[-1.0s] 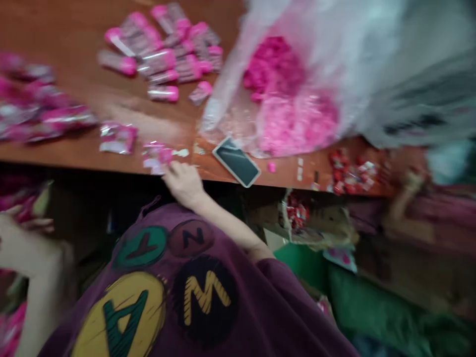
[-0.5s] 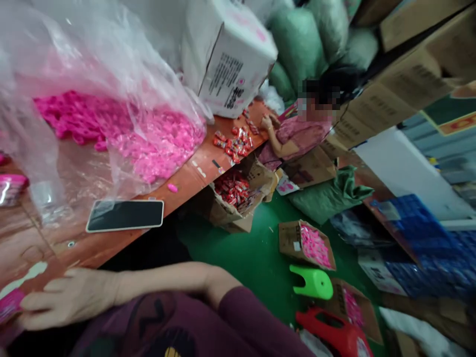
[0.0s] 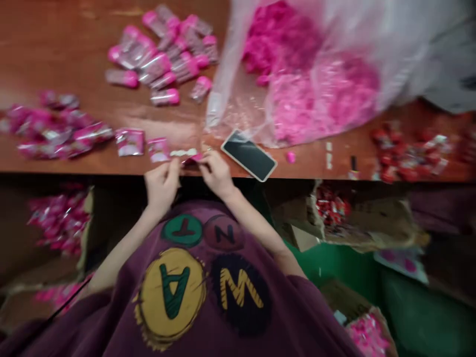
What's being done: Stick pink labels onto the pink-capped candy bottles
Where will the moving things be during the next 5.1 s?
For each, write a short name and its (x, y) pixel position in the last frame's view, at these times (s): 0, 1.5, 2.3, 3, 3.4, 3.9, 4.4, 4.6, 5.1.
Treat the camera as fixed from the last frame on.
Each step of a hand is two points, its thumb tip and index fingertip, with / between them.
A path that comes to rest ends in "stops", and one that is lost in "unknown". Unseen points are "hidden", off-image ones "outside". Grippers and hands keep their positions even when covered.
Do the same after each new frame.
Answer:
pink printed label sleeve: (190, 160) (196, 170) (189, 147) (193, 155) (191, 151) (173, 148) (144, 138) (140, 123) (182, 145)
pink-capped candy bottle: (164, 96) (164, 96) (164, 96) (164, 96) (164, 96) (164, 96) (176, 101) (178, 115) (231, 149)
left hand: (172, 161)/(177, 176) (188, 166)/(189, 166) (173, 148)/(184, 139) (198, 154)/(192, 170) (196, 155)/(193, 168) (172, 144)/(176, 156) (143, 131)/(145, 145) (147, 127)/(146, 138) (185, 140)/(181, 153)
right hand: (198, 163)/(194, 165) (209, 167)/(205, 165) (215, 162)/(211, 161) (215, 162)/(205, 153) (194, 153)/(199, 146) (175, 144)/(177, 140) (175, 104)/(170, 92) (169, 121)/(166, 114) (217, 133)/(212, 137)

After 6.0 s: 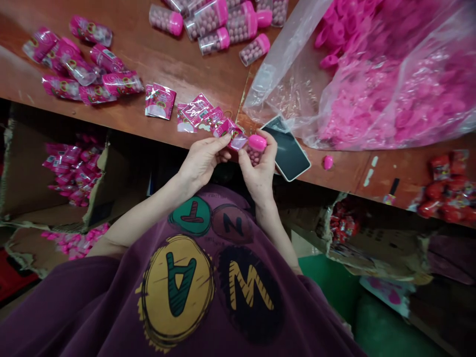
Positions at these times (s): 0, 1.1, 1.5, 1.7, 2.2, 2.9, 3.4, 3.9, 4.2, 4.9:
pink printed label sleeve: (236, 142) (233, 152) (230, 150) (224, 141) (223, 138) (218, 140) (224, 141) (221, 134) (218, 131) (212, 137)
pink-capped candy bottle: (255, 149) (253, 150) (254, 152) (255, 149) (240, 149) (233, 165) (230, 161) (228, 152) (225, 152) (219, 153)
left hand: (236, 132)/(229, 146) (228, 129)/(226, 148) (230, 144)/(224, 159) (225, 135)/(218, 153) (221, 128)/(218, 148) (236, 138)/(229, 164) (238, 145)/(234, 160) (228, 137)/(229, 151) (225, 136)/(226, 149) (220, 135)/(222, 149)
right hand: (242, 148)/(256, 130) (241, 148)/(248, 133) (240, 150)/(252, 135) (251, 143)/(255, 136) (238, 150)/(240, 139) (232, 160)/(230, 141) (230, 168)/(239, 145) (230, 160)/(238, 141) (228, 154)/(230, 140) (226, 157)/(228, 139)

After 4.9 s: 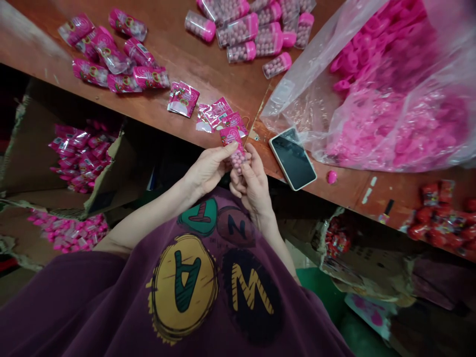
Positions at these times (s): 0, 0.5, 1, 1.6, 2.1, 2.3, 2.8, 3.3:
pink printed label sleeve: hidden hidden (216, 112) (208, 123) (205, 140) (202, 141) (223, 121) (196, 118)
left hand: (241, 138)/(239, 152) (249, 153)/(239, 170) (72, 147)/(93, 146) (203, 134)/(202, 149) (203, 144)/(201, 152) (204, 150)/(204, 156) (226, 128)/(218, 142) (199, 106)/(189, 123)
right hand: (243, 160)/(244, 143) (234, 162)/(240, 143) (211, 127)/(214, 120) (211, 140)/(216, 124) (209, 158)/(201, 147) (216, 153)/(222, 131) (223, 127)/(225, 113) (270, 54)/(283, 61)

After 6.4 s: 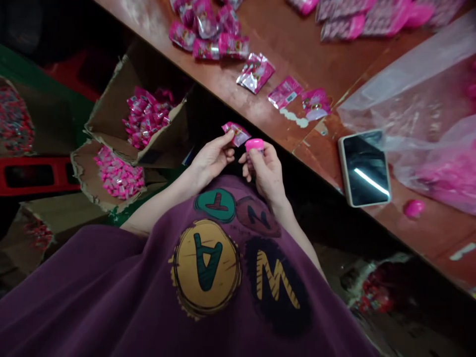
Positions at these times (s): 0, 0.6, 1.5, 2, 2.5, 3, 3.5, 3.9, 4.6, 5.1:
pink printed label sleeve: (236, 133) (242, 136) (236, 133) (233, 139) (231, 139) (240, 143) (236, 149) hidden hidden hidden
pink-capped candy bottle: (254, 152) (251, 154) (245, 152) (240, 153) (237, 152) (241, 149) (237, 152) hidden hidden hidden
pink printed label sleeve: (285, 92) (285, 92) (285, 92) (285, 92) (285, 92) (285, 92) (285, 92) (285, 92) (267, 128) (261, 117)
left hand: (237, 128)/(234, 137) (245, 131)/(241, 144) (248, 139)/(241, 151) (243, 140)/(239, 154) (242, 140)/(239, 150) (253, 148)/(246, 163) (250, 146)/(239, 164) (143, 120)/(150, 124) (259, 131)/(259, 136) (262, 112)/(247, 128)
right hand: (251, 146)/(251, 146) (250, 148)/(250, 141) (248, 162)/(255, 141) (242, 161)/(251, 140) (239, 162)/(250, 141) (245, 155)/(251, 139) (238, 158)/(241, 143) (258, 120)/(257, 113) (266, 141)/(261, 143) (285, 127)/(292, 125)

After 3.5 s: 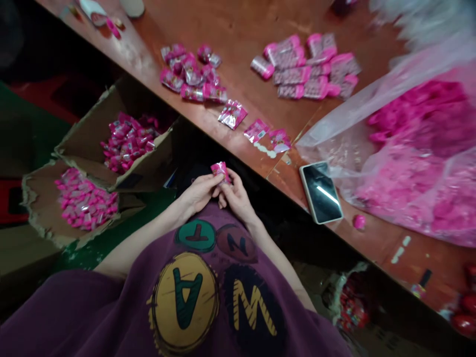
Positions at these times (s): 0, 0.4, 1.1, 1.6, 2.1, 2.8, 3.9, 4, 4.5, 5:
pink printed label sleeve: (256, 131) (256, 131) (246, 154) (240, 145) (231, 147) (249, 135) (203, 115) (202, 118) (230, 146) (234, 158)
pink-capped candy bottle: (291, 91) (291, 91) (291, 91) (291, 91) (291, 91) (291, 91) (303, 88) (299, 91) (256, 150) (260, 175)
left hand: (232, 170)/(222, 185) (126, 141)/(134, 146) (239, 155)/(239, 160) (241, 141)/(228, 153) (236, 140)/(227, 150) (256, 144)/(246, 150) (213, 118)/(205, 129) (212, 120)/(205, 130) (235, 143)/(227, 155) (238, 151)/(230, 161)
right hand: (221, 180)/(224, 165) (237, 147)/(236, 141) (245, 165)/(241, 165) (259, 153)/(265, 152) (253, 147)/(260, 136) (254, 145)/(256, 133) (297, 95)/(306, 85) (289, 100)/(291, 90) (245, 148)/(256, 135) (262, 166)/(259, 164)

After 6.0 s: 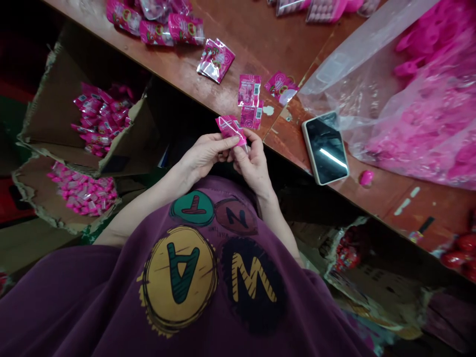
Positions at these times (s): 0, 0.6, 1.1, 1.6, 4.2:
pink printed label sleeve: (230, 129) (222, 128) (226, 133) (216, 136) hidden
pink-capped candy bottle: (240, 143) (230, 144) (230, 143) (219, 142) hidden
left hand: (244, 135)/(234, 144) (234, 130)/(231, 142) (240, 139)/(231, 156) (227, 134)/(223, 146) (215, 123)/(217, 130)
right hand: (235, 144)/(239, 129) (233, 149)/(241, 131) (232, 150)/(235, 132) (220, 151)/(226, 134) outside

